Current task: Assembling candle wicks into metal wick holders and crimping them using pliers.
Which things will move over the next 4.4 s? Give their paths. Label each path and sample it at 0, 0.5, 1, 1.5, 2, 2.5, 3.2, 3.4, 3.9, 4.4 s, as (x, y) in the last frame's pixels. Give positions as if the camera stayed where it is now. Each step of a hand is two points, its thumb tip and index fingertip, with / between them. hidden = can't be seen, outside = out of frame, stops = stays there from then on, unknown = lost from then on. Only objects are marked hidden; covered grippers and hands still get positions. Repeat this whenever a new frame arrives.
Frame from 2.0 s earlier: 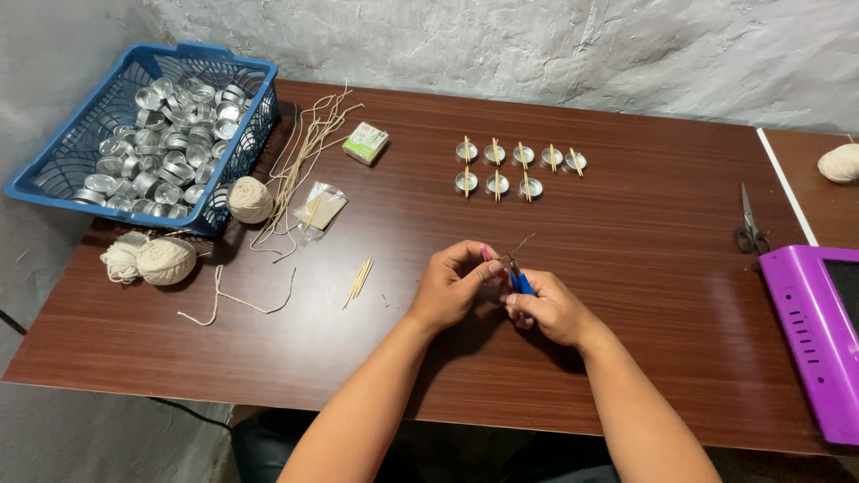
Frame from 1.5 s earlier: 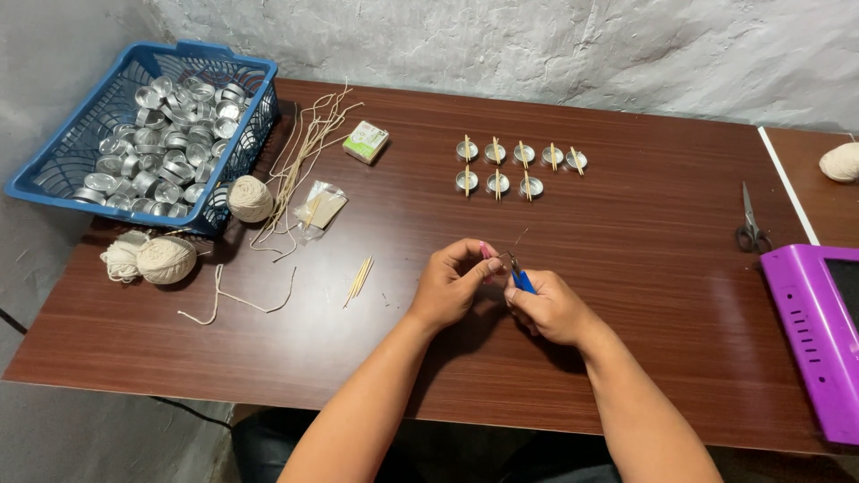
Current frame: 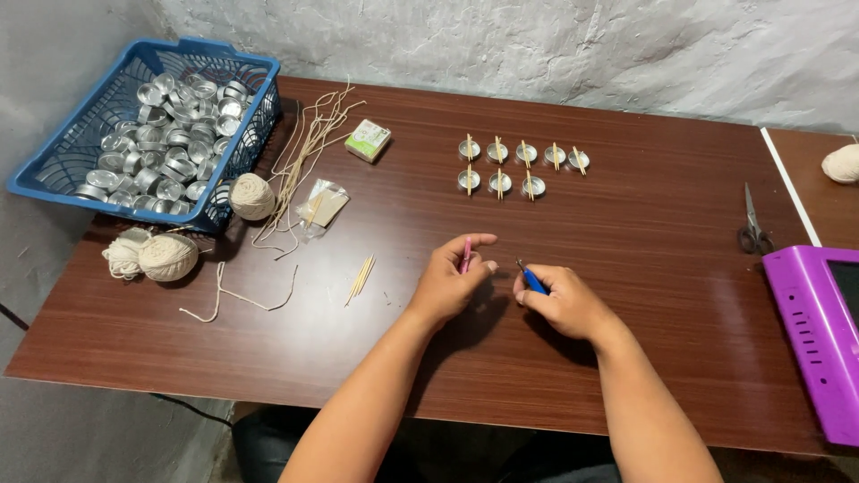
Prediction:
blue-handled pliers: (530, 278) (528, 280) (527, 281) (535, 272) (538, 276) (536, 281) (543, 275) (546, 274) stops
small pink spool of thin wire: (466, 256) (475, 262) (472, 263) (492, 262) (507, 272) (497, 270) stops
left hand: (495, 270)/(494, 241) (499, 268)/(503, 261) (499, 267)/(502, 260) (496, 271)/(511, 258) (513, 285)/(524, 264) (509, 284)/(505, 271) (514, 289)/(510, 261) (512, 284)/(507, 267) (511, 276)/(506, 263) (512, 274)/(513, 260)
right hand: (514, 297)/(520, 299) (513, 301)/(520, 304) (513, 302)/(519, 305) (509, 281)/(505, 259) (519, 273)/(523, 279) (512, 277)/(516, 281) (523, 269)/(526, 273) (526, 267)/(527, 271) stops

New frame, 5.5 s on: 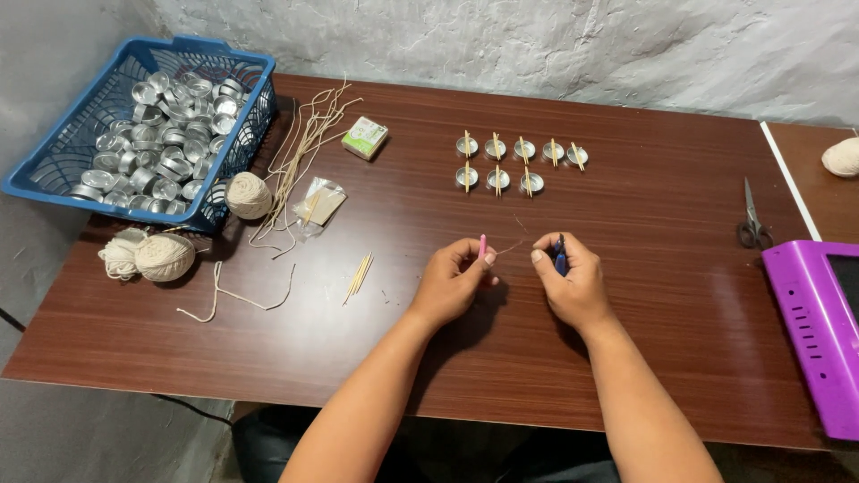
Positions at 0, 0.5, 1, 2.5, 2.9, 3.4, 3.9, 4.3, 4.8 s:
blue-handled pliers: (560, 259) (533, 269) (526, 274) (524, 281) (520, 282) (533, 270) (524, 280) (543, 269) (546, 265)
small pink spool of thin wire: (482, 251) (480, 246) (485, 250) (459, 259) (468, 268) (467, 262) (479, 273) (503, 265) (498, 261)
left hand: (492, 257)/(496, 258) (494, 251)/(499, 253) (501, 258)/(503, 259) (475, 272)/(465, 255) (491, 281)/(498, 243) (487, 272)/(486, 239) (499, 285)/(507, 257) (504, 271)/(511, 261) (508, 276)/(508, 265)
right hand: (538, 253)/(537, 248) (514, 275)/(516, 252) (508, 278)/(508, 265) (516, 299)/(517, 288) (513, 300)/(514, 290) (525, 283)/(527, 275) (498, 275)/(496, 273) (522, 260)/(522, 264) (525, 261)/(523, 263)

